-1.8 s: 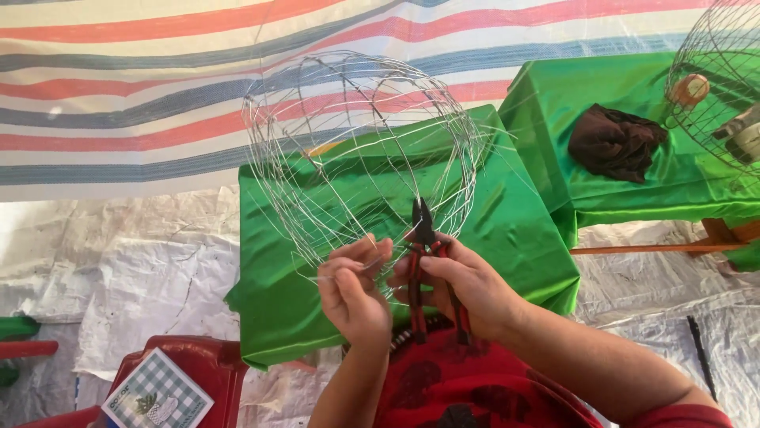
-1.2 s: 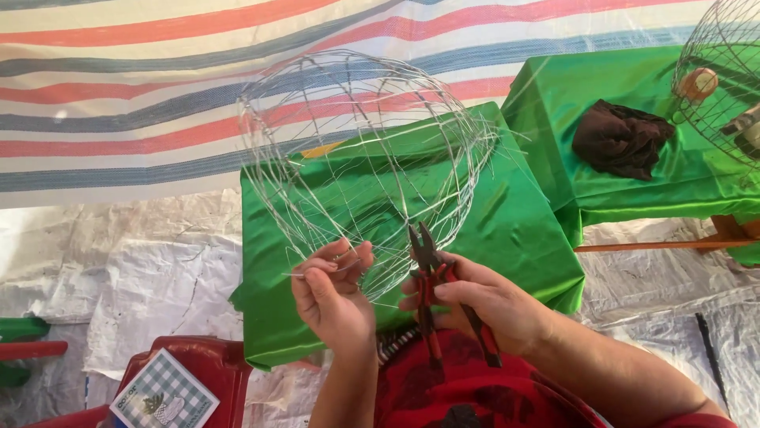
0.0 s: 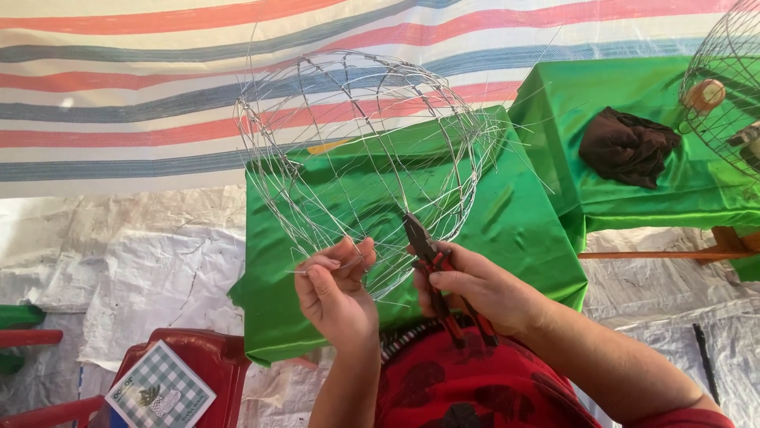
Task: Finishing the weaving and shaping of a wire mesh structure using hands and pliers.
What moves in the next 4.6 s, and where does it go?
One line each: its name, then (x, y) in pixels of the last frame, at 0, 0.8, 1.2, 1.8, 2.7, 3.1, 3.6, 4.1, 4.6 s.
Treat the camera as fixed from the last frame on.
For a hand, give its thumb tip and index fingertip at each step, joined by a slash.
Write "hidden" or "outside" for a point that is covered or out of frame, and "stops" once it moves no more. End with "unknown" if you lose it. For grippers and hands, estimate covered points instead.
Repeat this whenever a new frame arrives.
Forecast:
silver wire mesh frame: (361, 166) (362, 163) (389, 159) (401, 141) (401, 143) (399, 144) (398, 142) (395, 146) (392, 146)
red and black pliers: (431, 257) (438, 266) (480, 264) stops
left hand: (315, 267)/(336, 269) (299, 250)/(321, 253) (281, 202)/(308, 212) (291, 155)/(316, 175) (314, 178)/(319, 185) (320, 193)/(316, 187) (318, 195)/(293, 189) (309, 196)/(307, 193) (330, 217)/(311, 192)
right hand: (432, 279)/(417, 268) (437, 282)/(409, 263) (492, 271)/(466, 250) (456, 294)/(438, 281) (355, 211)/(356, 186) (356, 216)/(353, 190) (355, 220)/(353, 198) (354, 225)/(349, 203) (355, 227)/(348, 207)

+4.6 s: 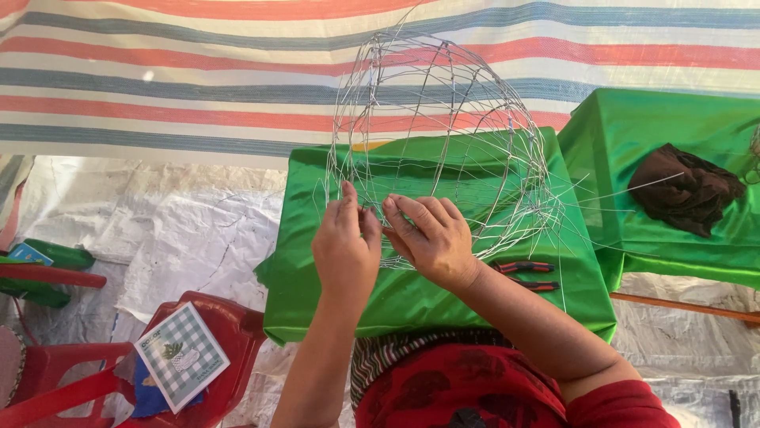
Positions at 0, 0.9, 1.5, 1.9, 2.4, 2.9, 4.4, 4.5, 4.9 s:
left hand: (365, 211)/(351, 185) (375, 201)/(384, 200) (392, 201)/(388, 193) (393, 205)/(392, 201) (384, 197)/(387, 196) (405, 207)/(391, 199) (399, 216)/(388, 216) (404, 216)/(394, 214) (400, 215)/(394, 219)
right hand: (388, 224)/(384, 204) (396, 218)/(394, 197) (425, 182)/(396, 172) (406, 191)/(411, 195) (412, 203)/(404, 205) (418, 203)/(407, 203) (421, 220)/(394, 208) (417, 181)/(381, 196) (387, 226)/(385, 222)

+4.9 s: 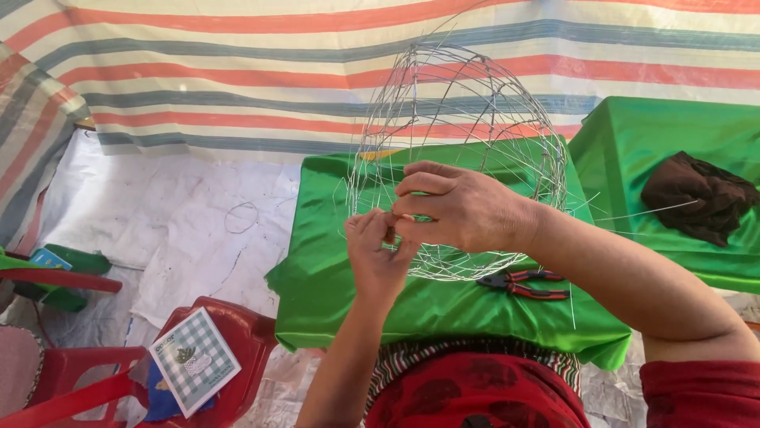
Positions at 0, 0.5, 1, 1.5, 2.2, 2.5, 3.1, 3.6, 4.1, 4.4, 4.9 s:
silver wire mesh frame: (457, 163) (460, 160) (466, 158) (460, 159) (465, 158) (465, 154) (461, 156) (474, 151) (455, 154) (452, 153) (448, 155)
left hand: (412, 222)/(406, 226) (423, 220)/(409, 233) (401, 196)/(409, 197) (392, 189)/(408, 204) (449, 245)/(409, 180) (434, 225)/(416, 171) (362, 192)/(360, 165) (416, 201)/(437, 185) (405, 199)/(414, 196) (404, 232)/(418, 188) (406, 239)/(422, 200)
right hand: (401, 231)/(399, 228) (381, 224)/(402, 213) (416, 204)/(413, 199) (416, 202)/(417, 206) (428, 199)/(430, 203) (426, 199)/(429, 200) (507, 256)/(515, 233) (449, 221)/(458, 198) (446, 206)/(452, 200) (429, 261)/(447, 198) (438, 235)/(442, 205)

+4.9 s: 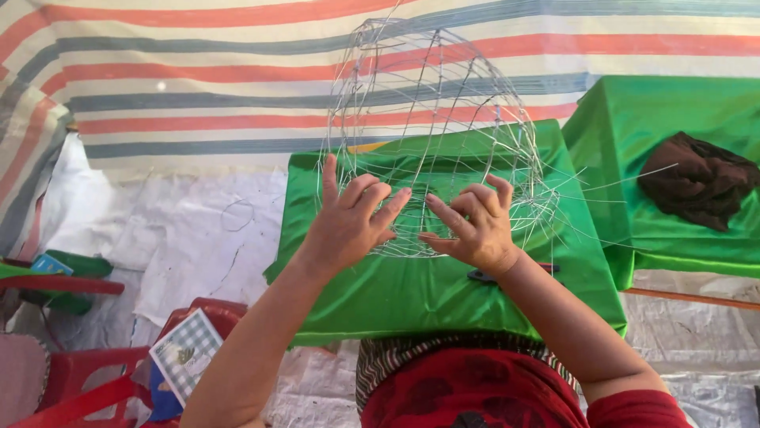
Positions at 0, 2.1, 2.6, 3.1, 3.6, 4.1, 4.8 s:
silver wire mesh frame: (431, 145) (446, 148) (445, 148) (448, 147) (445, 143) (438, 139) (436, 144)
right hand: (423, 228)/(424, 198) (491, 247)/(505, 222) (457, 221)/(470, 195) (469, 219)/(475, 199) (476, 222)/(482, 209) (478, 232)/(480, 219) (475, 245)/(478, 231)

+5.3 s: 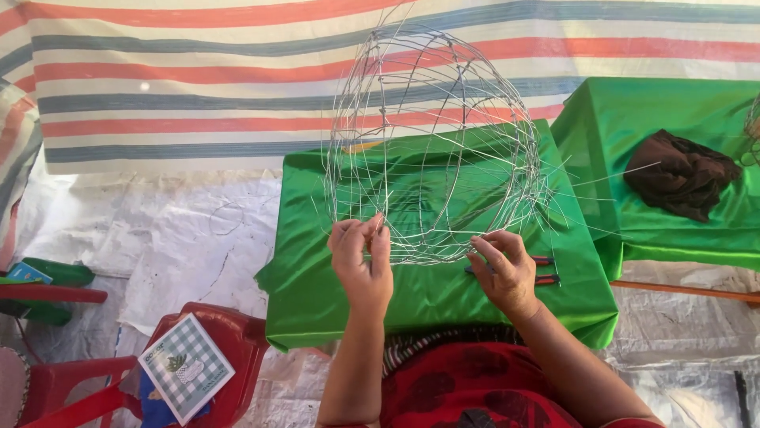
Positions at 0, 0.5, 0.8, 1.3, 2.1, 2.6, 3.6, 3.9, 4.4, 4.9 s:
silver wire mesh frame: (430, 146) (416, 143) (397, 127) (393, 128) (415, 127) (399, 112) (422, 115) (423, 117) (427, 120) (429, 122)
left hand: (384, 227)/(381, 218) (330, 199)/(329, 202) (295, 165)/(301, 178) (286, 156)/(289, 164) (322, 142)/(325, 142) (332, 163)/(325, 151) (380, 188)/(354, 161) (384, 193)/(366, 171) (401, 203)/(386, 183) (405, 208)/(387, 189)
right hand: (472, 252)/(473, 239) (509, 229)/(522, 207) (515, 202)/(524, 179) (585, 242)/(580, 227) (450, 222)/(466, 183) (436, 183)/(447, 150) (413, 196)/(414, 171) (417, 202)/(418, 182) (425, 209)/(428, 188) (430, 209)/(450, 192)

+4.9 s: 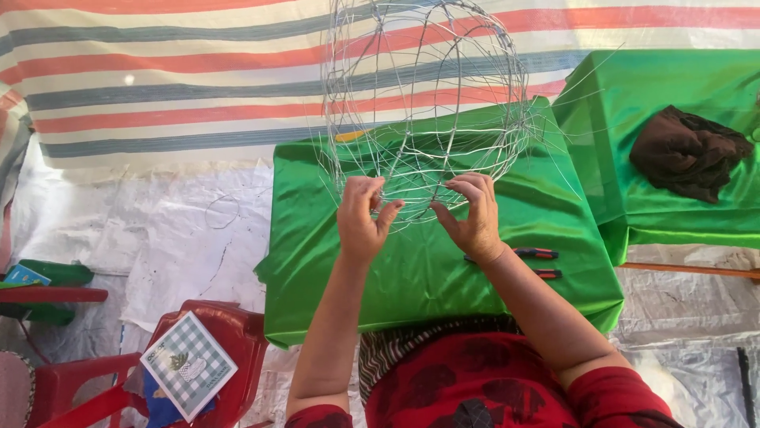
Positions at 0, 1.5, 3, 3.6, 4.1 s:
silver wire mesh frame: (425, 107) (403, 97) (405, 96) (416, 93) (411, 90)
left hand: (402, 200)/(383, 180) (320, 159)/(309, 140) (322, 162)/(313, 135) (326, 146)/(307, 118) (330, 147)/(323, 145)
right hand: (430, 200)/(449, 181) (434, 170)/(453, 127) (436, 169)/(431, 121) (438, 184)/(455, 163) (443, 185)/(449, 168)

